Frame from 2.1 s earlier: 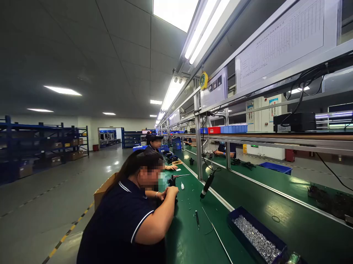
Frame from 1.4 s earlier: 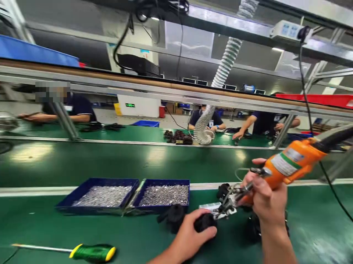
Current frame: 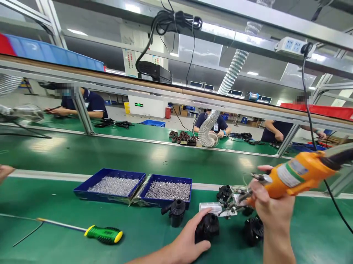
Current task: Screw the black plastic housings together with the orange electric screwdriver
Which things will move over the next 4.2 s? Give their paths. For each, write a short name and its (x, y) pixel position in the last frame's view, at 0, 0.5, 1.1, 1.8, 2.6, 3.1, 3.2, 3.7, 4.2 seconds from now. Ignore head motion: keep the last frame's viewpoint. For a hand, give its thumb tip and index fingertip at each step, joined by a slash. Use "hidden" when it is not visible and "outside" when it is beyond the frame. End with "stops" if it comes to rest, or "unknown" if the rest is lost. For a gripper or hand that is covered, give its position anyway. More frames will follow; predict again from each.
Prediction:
orange electric screwdriver: (287, 178) (279, 173) (257, 170) (286, 177) (270, 172) (252, 172) (254, 173) (299, 178) (280, 174)
left hand: (208, 249)/(210, 210) (209, 230)/(210, 215) (212, 229)/(213, 219) (209, 239)/(208, 225) (212, 236)/(208, 223) (212, 236)/(208, 222) (213, 239)/(208, 224) (212, 239)/(206, 209) (211, 239)/(208, 210)
right hand: (245, 178)/(259, 170) (250, 175)/(258, 167) (227, 177)/(239, 174) (247, 179)/(260, 172) (238, 181)/(247, 174) (223, 182)/(234, 178) (224, 181)/(236, 177) (268, 180)/(272, 172) (245, 182)/(255, 171)

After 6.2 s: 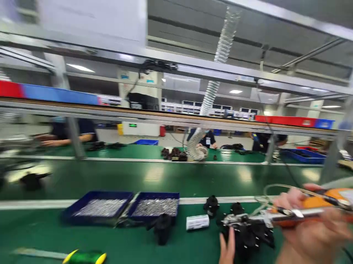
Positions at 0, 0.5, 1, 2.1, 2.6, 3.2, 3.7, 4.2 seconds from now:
orange electric screwdriver: (320, 204) (273, 187) (240, 176) hidden hidden (235, 174) (226, 175) (216, 177)
black plastic housing: (162, 228) (167, 219) (184, 237) (184, 237) (185, 242) (188, 248) stops
left hand: outside/(240, 234) (169, 227)/(169, 217) (190, 246)/(190, 228) (195, 245)/(194, 231) unknown

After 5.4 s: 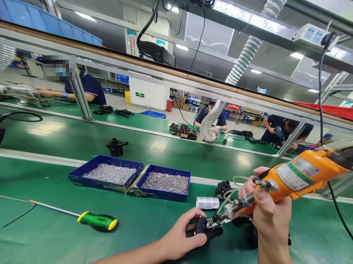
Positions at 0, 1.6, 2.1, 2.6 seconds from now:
left hand: (206, 242)/(205, 222) (205, 238)/(207, 207) stops
right hand: (253, 184)/(256, 173) (253, 187)/(259, 175) (255, 189)/(259, 176) (242, 188)/(251, 177)

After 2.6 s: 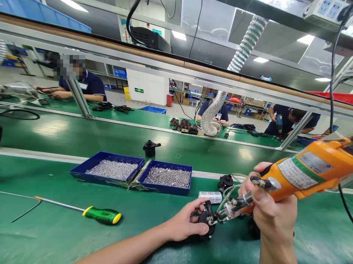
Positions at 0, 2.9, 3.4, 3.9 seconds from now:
orange electric screwdriver: (290, 176) hidden outside outside
black plastic housing: (150, 149) (206, 230) (207, 239) (203, 231)
left hand: (207, 232)/(209, 200) (178, 228)/(190, 186) (184, 230)/(190, 211) (176, 229)/(179, 225)

